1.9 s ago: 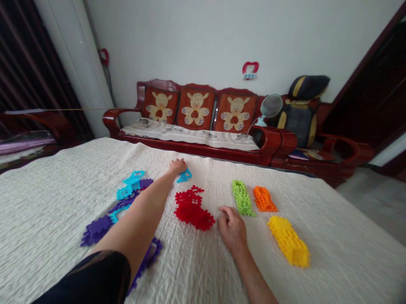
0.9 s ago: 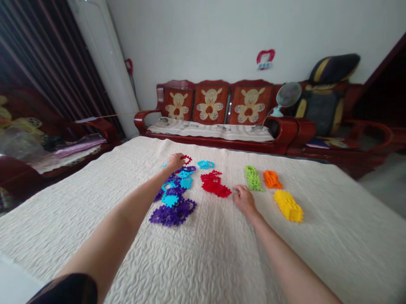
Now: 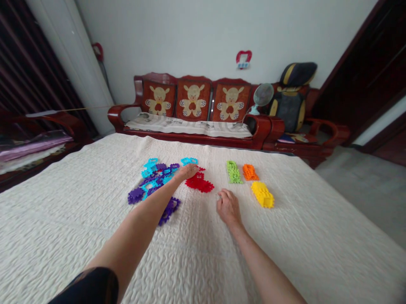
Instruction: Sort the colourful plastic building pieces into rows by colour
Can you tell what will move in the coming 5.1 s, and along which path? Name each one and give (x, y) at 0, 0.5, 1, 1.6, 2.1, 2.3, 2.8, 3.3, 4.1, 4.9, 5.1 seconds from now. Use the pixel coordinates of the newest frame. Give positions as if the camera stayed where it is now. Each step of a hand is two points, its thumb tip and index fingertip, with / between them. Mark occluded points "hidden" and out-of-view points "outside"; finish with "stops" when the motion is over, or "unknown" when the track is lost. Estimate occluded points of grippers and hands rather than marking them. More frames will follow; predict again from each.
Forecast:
bunch of red pieces: (200, 182) (203, 187) (208, 192) (209, 193) (212, 196) (211, 197) stops
red square frame piece: hidden hidden hidden hidden hidden hidden (223, 189) (237, 196) (239, 203) (238, 191) (238, 192)
left hand: (197, 169)/(198, 167) (200, 177)/(203, 177) (203, 182)/(205, 181) (204, 182)/(205, 183) (206, 183)/(207, 187) (201, 181)/(204, 186) (202, 180)/(205, 185) (200, 179)/(203, 183) (197, 178)/(200, 180) stops
right hand: (222, 199)/(218, 194) (213, 199)/(216, 189) (213, 199)/(216, 190) (217, 198)/(217, 189) (220, 198)/(220, 188) (220, 198)/(221, 188) (224, 198)/(224, 187) (243, 201)/(239, 195) (237, 210)/(242, 198) (236, 196)/(241, 190) (237, 197)/(241, 190)

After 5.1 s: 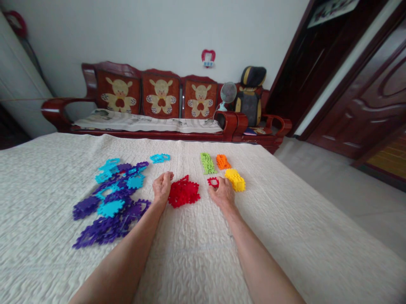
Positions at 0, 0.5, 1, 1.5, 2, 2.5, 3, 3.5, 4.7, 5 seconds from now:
left hand: (168, 173)/(173, 175) (165, 172)/(169, 173) (162, 173)/(164, 172) (161, 181)/(166, 177) (159, 183)/(165, 182) (158, 184)/(162, 184) stops
right hand: (212, 186)/(215, 179) (212, 186)/(215, 181) (211, 186)/(215, 180) (210, 185)/(214, 180) (211, 185)/(213, 181) (211, 185)/(214, 179) (228, 173)/(233, 165) (225, 176)/(231, 170) (226, 178)/(232, 171) (222, 175)/(227, 164)

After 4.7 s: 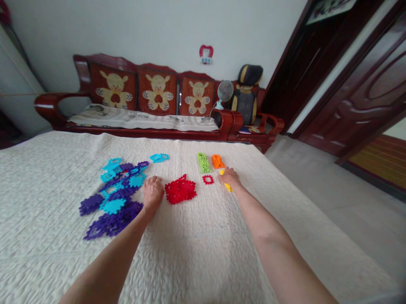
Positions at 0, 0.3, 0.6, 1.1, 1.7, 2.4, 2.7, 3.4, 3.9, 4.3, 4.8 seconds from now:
red solid square piece: hidden hidden (188, 183) (202, 176) (206, 179) (206, 178) (206, 179) (206, 179) (206, 179) hidden hidden
red ring piece: hidden hidden hidden (191, 185) (191, 185) (191, 185) (191, 185) (198, 189) (201, 196) (208, 178) (208, 178)
right hand: (220, 177)/(225, 171) (216, 174)/(220, 164) (194, 190)/(185, 180) (204, 181)/(199, 172) (204, 182)/(206, 173) (204, 181)/(206, 174) (198, 189)/(196, 181) (203, 187)/(198, 184) (201, 201)/(198, 191) (206, 180)/(208, 176) (205, 179)/(209, 176)

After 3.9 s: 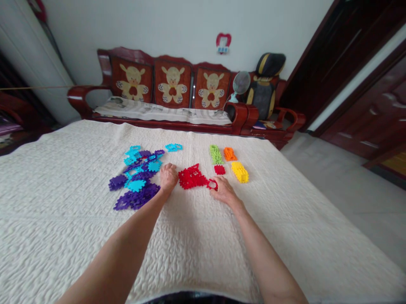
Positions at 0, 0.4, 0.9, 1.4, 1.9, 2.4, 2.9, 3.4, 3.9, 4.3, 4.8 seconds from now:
red ring piece: (213, 185) (221, 168) (220, 169) (220, 169) (220, 169) (220, 169) (220, 169) (220, 169) (220, 169) hidden hidden
red solid square piece: hidden hidden hidden (203, 181) (201, 181) (204, 181) (210, 182) (210, 183) (214, 181) (221, 169) (220, 168)
left hand: (174, 170)/(177, 169) (174, 171)/(176, 169) (174, 170)/(176, 169) (176, 170)/(177, 171) (176, 172)/(178, 172) (176, 179)/(179, 177) stops
right hand: (213, 190)/(210, 180) (218, 170)/(221, 167) (217, 169)/(222, 167) (205, 185)/(204, 176) (204, 186)/(202, 176) (205, 184)/(203, 180) (214, 179)/(210, 175) (206, 185)/(215, 179) (211, 183)/(216, 178) (218, 172)/(224, 167) (217, 170)/(222, 165)

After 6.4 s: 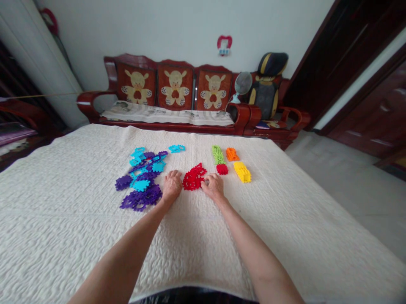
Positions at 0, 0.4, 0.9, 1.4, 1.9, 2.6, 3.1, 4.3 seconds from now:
red solid square piece: hidden (201, 180) (212, 183) (210, 182) (222, 166) stops
red square frame piece: hidden hidden (195, 189) (195, 189) (195, 189) (195, 187) (200, 189) (208, 188)
left hand: (178, 179)/(182, 176) (179, 179)/(182, 177) (179, 179)/(182, 176) (179, 179)/(182, 176) (178, 179)/(182, 176) (178, 178)/(184, 175) (187, 182)/(189, 176) (187, 181)/(188, 177)
right hand: (203, 182)/(204, 181) (205, 180)/(204, 179) (215, 188)/(212, 180) (207, 184)/(212, 176) (220, 168)/(225, 162) (195, 193)/(196, 183) (201, 195)/(200, 184) (204, 189)/(209, 184)

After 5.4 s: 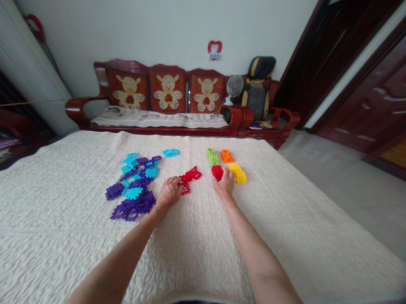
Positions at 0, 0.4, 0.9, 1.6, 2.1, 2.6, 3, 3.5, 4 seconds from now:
bunch of red pieces: (189, 178) (189, 178) (185, 181) (189, 192) (194, 191) (193, 192) stops
left hand: (181, 186)/(183, 180) (181, 184)/(184, 180) (176, 183)/(180, 182) (178, 186)/(181, 181) (186, 194)/(189, 187) (184, 191)/(186, 186) (181, 191)/(184, 185) (183, 191)/(183, 181) (184, 188)/(183, 181)
right hand: (215, 176)/(221, 168) (211, 178)/(209, 170) (192, 175)/(189, 172) (206, 192)/(203, 184) (204, 195)/(203, 185) (201, 194)/(203, 186) (202, 196)/(202, 187) (201, 194)/(198, 187) (199, 183)/(195, 179)

